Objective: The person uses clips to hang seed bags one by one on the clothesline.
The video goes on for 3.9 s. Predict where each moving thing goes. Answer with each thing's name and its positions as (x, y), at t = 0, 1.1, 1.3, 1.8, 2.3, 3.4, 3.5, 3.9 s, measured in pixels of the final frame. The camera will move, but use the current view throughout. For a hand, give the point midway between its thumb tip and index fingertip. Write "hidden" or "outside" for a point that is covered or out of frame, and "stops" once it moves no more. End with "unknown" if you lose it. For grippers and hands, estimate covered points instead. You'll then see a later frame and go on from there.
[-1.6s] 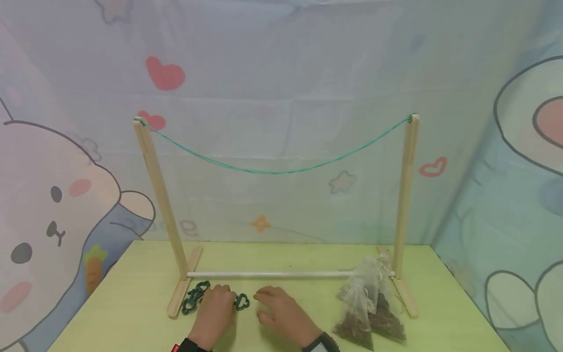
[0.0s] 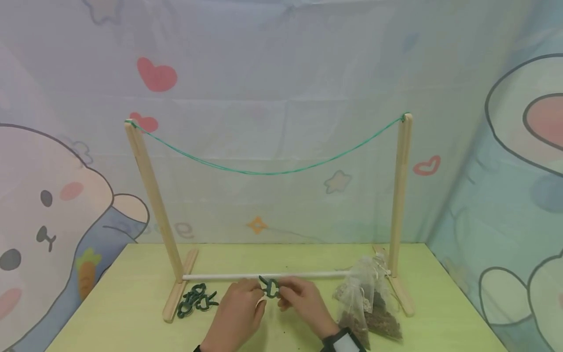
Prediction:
dark green plastic clip: (270, 287) (272, 286) (268, 285) (253, 275) (248, 273) (241, 272) (238, 263) (236, 228)
mesh bag of brown seeds: (354, 319) (354, 319) (354, 319) (354, 319) (351, 320) (342, 311) (336, 306) (306, 276)
left hand: (272, 291) (278, 275) (276, 273) (264, 264) (261, 266) (252, 259) (249, 252) (245, 221)
right hand: (284, 277) (281, 277) (285, 277) (344, 274) (358, 284) (350, 289) (343, 285) (315, 257)

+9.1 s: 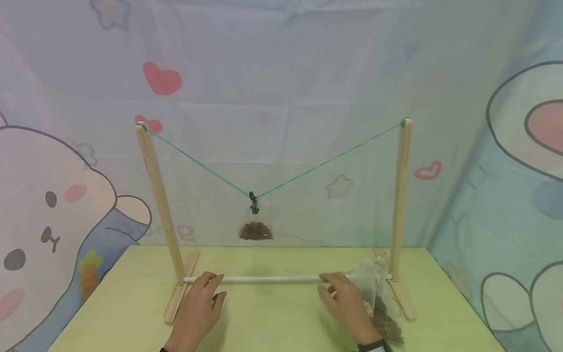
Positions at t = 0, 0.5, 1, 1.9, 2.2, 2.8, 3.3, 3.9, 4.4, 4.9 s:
dark green plastic clip: (215, 304) (215, 304) (215, 304) (225, 308) (229, 310) (263, 293) (278, 296) (280, 295) (273, 295) (266, 291)
left hand: (237, 276) (231, 284) (230, 297) (233, 300) (245, 291) (271, 283) (284, 288) (284, 281) (282, 281) (274, 274)
right hand: (322, 273) (293, 278) (269, 289) (268, 293) (275, 288) (283, 287) (282, 290) (284, 287) (298, 281) (362, 267)

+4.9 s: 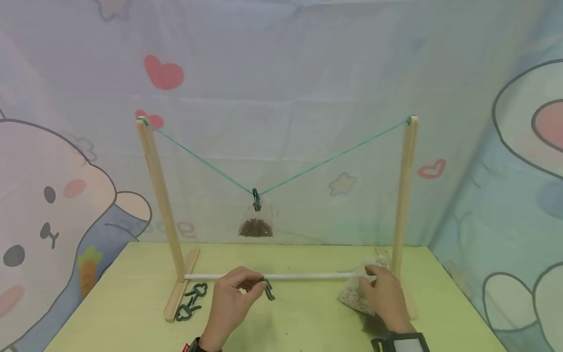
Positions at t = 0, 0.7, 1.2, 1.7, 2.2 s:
dark green plastic clip: (268, 289) (269, 292) (268, 285) (270, 252) (270, 210)
mesh bag of pale seeds: (355, 293) (356, 293) (354, 294) (342, 289) (319, 265)
left hand: (276, 272) (277, 274) (276, 270) (276, 241) (277, 206)
right hand: (364, 266) (370, 269) (364, 277) (350, 272) (326, 242)

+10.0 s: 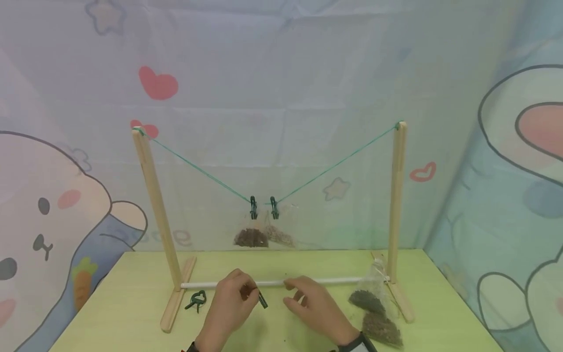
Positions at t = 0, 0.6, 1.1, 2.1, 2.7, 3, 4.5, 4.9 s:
dark green plastic clip: (261, 298) (283, 293) (286, 291) (278, 292) (279, 292) (277, 292) (288, 270) (301, 238)
mesh bag of black seeds: (369, 294) (369, 294) (369, 294) (369, 294) (369, 294) (366, 293) (360, 296) (353, 280)
left hand: (267, 283) (287, 286) (286, 276) (286, 278) (285, 277) (283, 277) (290, 257) (300, 229)
right hand: (289, 281) (286, 286) (290, 285) (328, 273) (372, 270) (377, 273) (357, 269) (346, 253)

